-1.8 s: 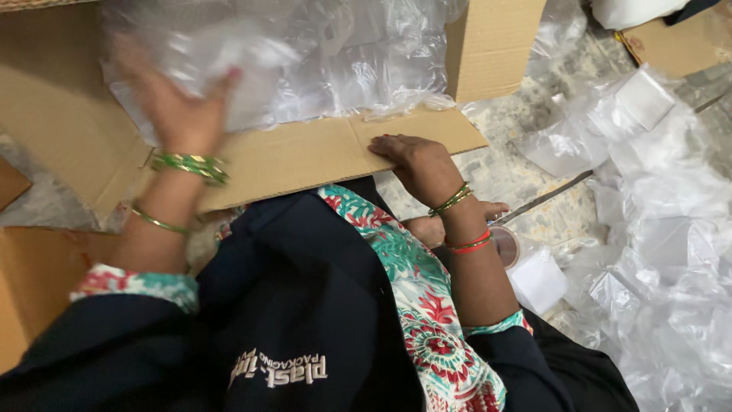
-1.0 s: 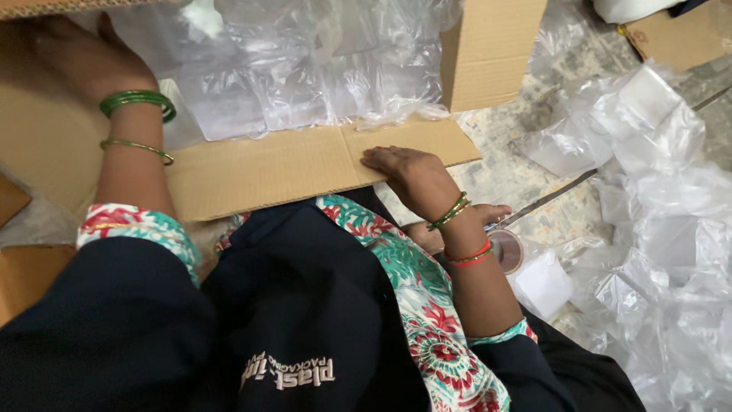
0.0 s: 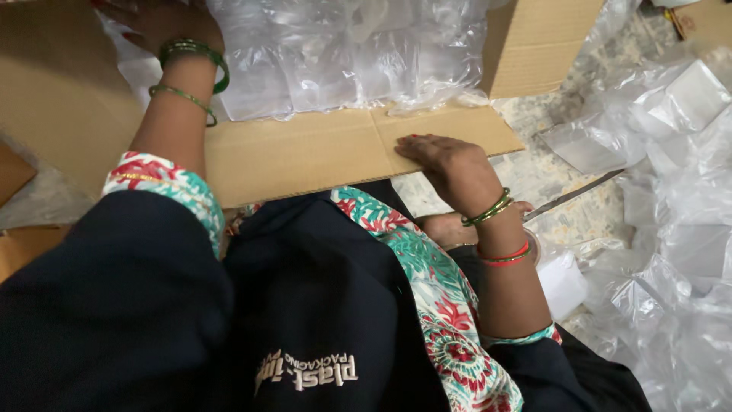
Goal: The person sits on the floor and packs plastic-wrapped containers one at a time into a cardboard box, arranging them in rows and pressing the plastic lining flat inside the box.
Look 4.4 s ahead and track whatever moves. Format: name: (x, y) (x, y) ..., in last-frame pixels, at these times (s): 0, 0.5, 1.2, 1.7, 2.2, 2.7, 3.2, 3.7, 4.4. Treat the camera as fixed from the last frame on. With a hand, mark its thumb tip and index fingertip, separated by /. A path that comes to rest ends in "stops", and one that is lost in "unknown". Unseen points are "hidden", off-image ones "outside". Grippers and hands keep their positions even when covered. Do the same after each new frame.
plastic-wrapped clear container: (560, 284) (560, 284) (558, 281) (563, 257) (563, 263) (197, 30) (196, 10) (208, 34) hidden
plastic-wrapped clear container: hidden hidden hidden hidden hidden (606, 268) (610, 267) (553, 204) (323, 134)
right hand: (422, 163)/(402, 144) (433, 158)/(421, 144) (537, 265)/(557, 283) (527, 244)/(593, 252) (575, 280)/(604, 257) (571, 287)/(631, 273) (581, 288)/(620, 294) (534, 251)/(563, 212) (369, 191)/(383, 129)

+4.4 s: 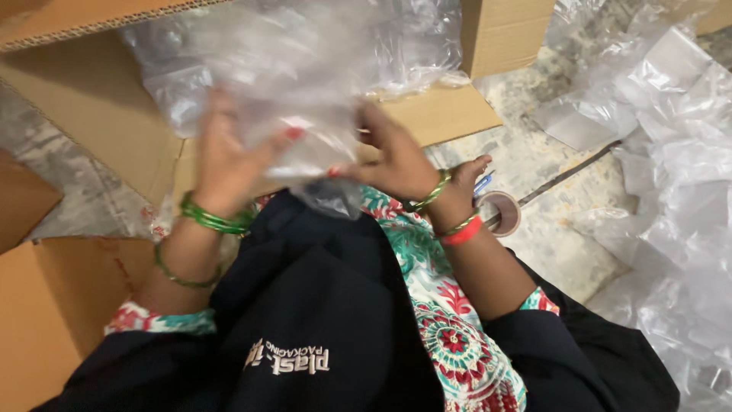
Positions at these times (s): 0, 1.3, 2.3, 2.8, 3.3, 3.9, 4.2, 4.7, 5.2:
plastic-wrapped clear container: (295, 126) (172, 53) hidden hidden hidden hidden hidden hidden hidden
plastic-wrapped clear container: hidden hidden hidden (476, 70) (476, 70) (512, 1) (531, 11) (574, 33) outside
left hand: (284, 141)/(231, 82) (171, 47)/(115, 41) (424, 80)/outside unknown
right hand: (343, 176)/(352, 116) (358, 162)/(343, 138) (325, 170)/(322, 158) (370, 129)/(357, 106) (474, 75)/(506, 43) (462, 46)/(493, 12) (394, 114)/(424, 81) (534, 88)/(594, 79) (452, 37)/outside

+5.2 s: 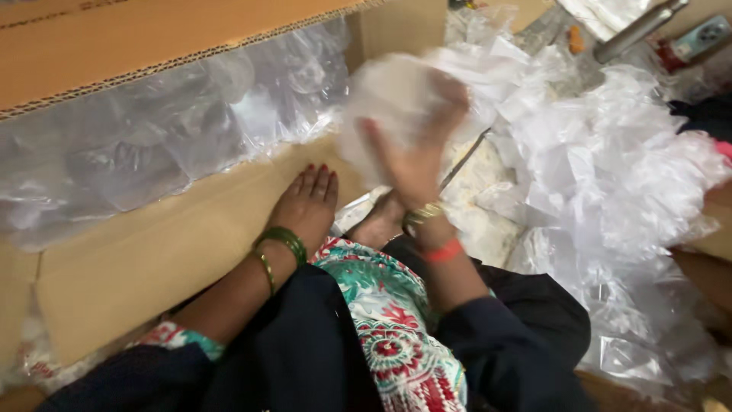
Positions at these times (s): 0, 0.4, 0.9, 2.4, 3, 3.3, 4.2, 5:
plastic-wrapped clear container: (398, 114) (314, 94) (320, 109) (320, 109) (320, 109) (320, 109) (320, 109) hidden
plastic-wrapped clear container: hidden (499, 80) (499, 80) (173, 179) (227, 170) (227, 170) (227, 170) hidden
plastic-wrapped clear container: hidden hidden hidden (485, 98) (485, 98) (481, 107) (161, 236) (61, 204)
plastic-wrapped clear container: hidden hidden hidden hidden hidden hidden (481, 95) (490, 116)
left hand: (325, 205)/(328, 171) (344, 247)/(346, 222) (347, 232)/(343, 211) (274, 251)/(248, 217) (265, 283)/(238, 240) (308, 273)/(300, 236) (139, 305)/(83, 251) (98, 200)/(11, 211)
right hand: (376, 122)/(416, 86) (273, 114)/(312, 58) (479, 102)/(538, 50) (206, 183)/(153, 152) (276, 200)/(262, 142) (445, 168)/(465, 114) (451, 107)/(496, 53) (492, 145)/(532, 122)

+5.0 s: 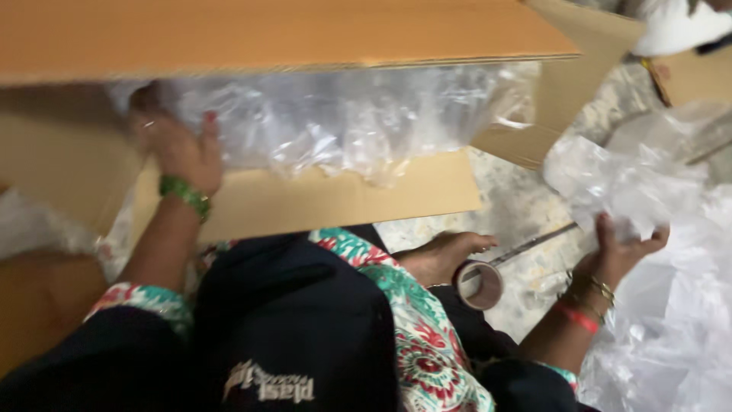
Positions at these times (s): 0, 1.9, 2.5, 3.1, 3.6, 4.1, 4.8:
plastic-wrapped clear container: (612, 189) hidden (168, 151) stops
plastic-wrapped clear container: hidden (581, 171) (562, 159) (531, 217) (527, 221) (527, 222) (493, 83)
right hand: (600, 221)/(662, 216) (582, 183)/(632, 181) (530, 164)/(584, 141) (501, 215)/(548, 199) (498, 223)/(551, 205) (498, 222)/(551, 207) (421, 90)/(510, 77)

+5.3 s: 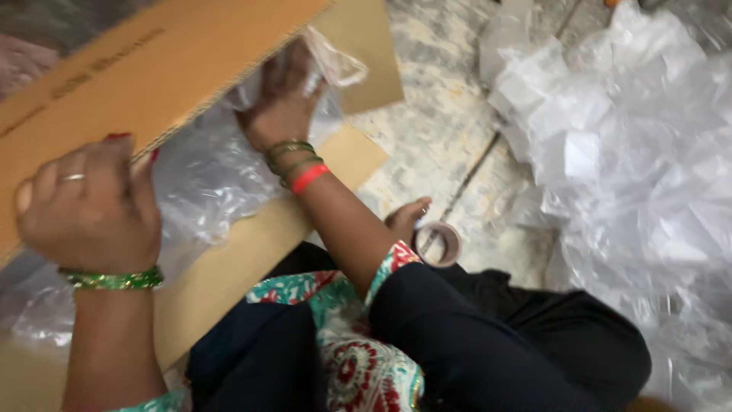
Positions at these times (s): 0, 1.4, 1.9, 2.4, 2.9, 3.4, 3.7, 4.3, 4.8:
brown cardboard box: (166, 137) (138, 159) stops
plastic-wrapped clear container: (528, 82) (510, 109) (378, 139) (159, 136) hidden hidden hidden hidden hidden
plastic-wrapped clear container: hidden hidden (554, 123) (554, 123) (554, 123) (549, 141) (514, 161) (288, 198) (164, 154)
left hand: (131, 176)/(118, 169) (352, 257)/(350, 228) (383, 184)/(343, 148) (175, 140)/(119, 118) (203, 173)/(133, 153) (400, 244)/(387, 207) (434, 193)/(400, 159) (290, 217)/(253, 185) (164, 147)/(105, 139)
right hand: (224, 95)/(270, 38) (483, 130)/(522, 87) (362, 189)/(430, 131) (299, 225)/(273, 203) (392, 183)/(405, 148) (525, 177)/(567, 150) (510, 161)/(545, 139) (473, 177)/(502, 153) (498, 202)/(539, 187)

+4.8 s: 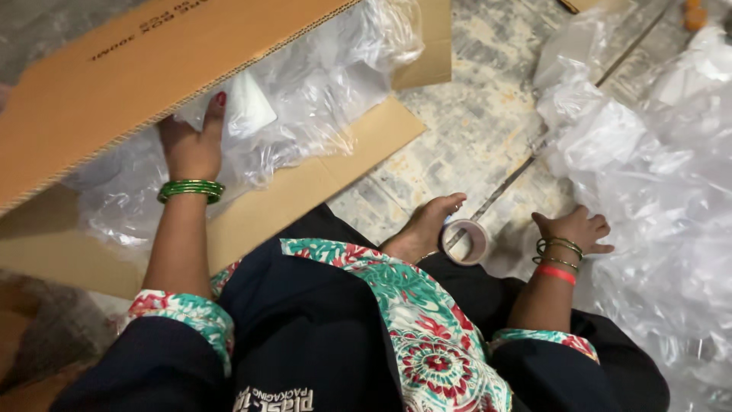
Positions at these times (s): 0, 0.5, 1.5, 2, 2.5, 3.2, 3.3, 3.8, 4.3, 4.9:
brown cardboard box: (200, 103) (200, 103) (200, 103) (200, 103) (200, 103) (200, 103) (225, 101) (219, 96) (245, 90) (232, 89)
plastic-wrapped clear container: (572, 212) (572, 212) (569, 242) (195, 160) (173, 127) hidden hidden hidden hidden hidden
plastic-wrapped clear container: (600, 137) (600, 137) (600, 137) (600, 137) (600, 137) (569, 128) (567, 129) (607, 69) (169, 147) (154, 122)
left hand: (221, 105)/(172, 90) (241, 121)/(170, 102) (381, 231)/(339, 176) (220, 151)/(149, 140) (152, 97)/(112, 92) (90, 257)/(75, 275) (87, 259)/(75, 272) (133, 204)/(124, 220) (201, 201)/(189, 216) (154, 178)/(147, 193)
right hand: (530, 217)/(577, 209) (550, 215)/(607, 217) (544, 238)/(583, 214) (322, 210)/(304, 153) (317, 189)/(301, 171) (544, 129)/(619, 126) (543, 130)/(616, 127) (622, 111)/(613, 101) (187, 155)/(200, 70) (258, 184)/(234, 117)

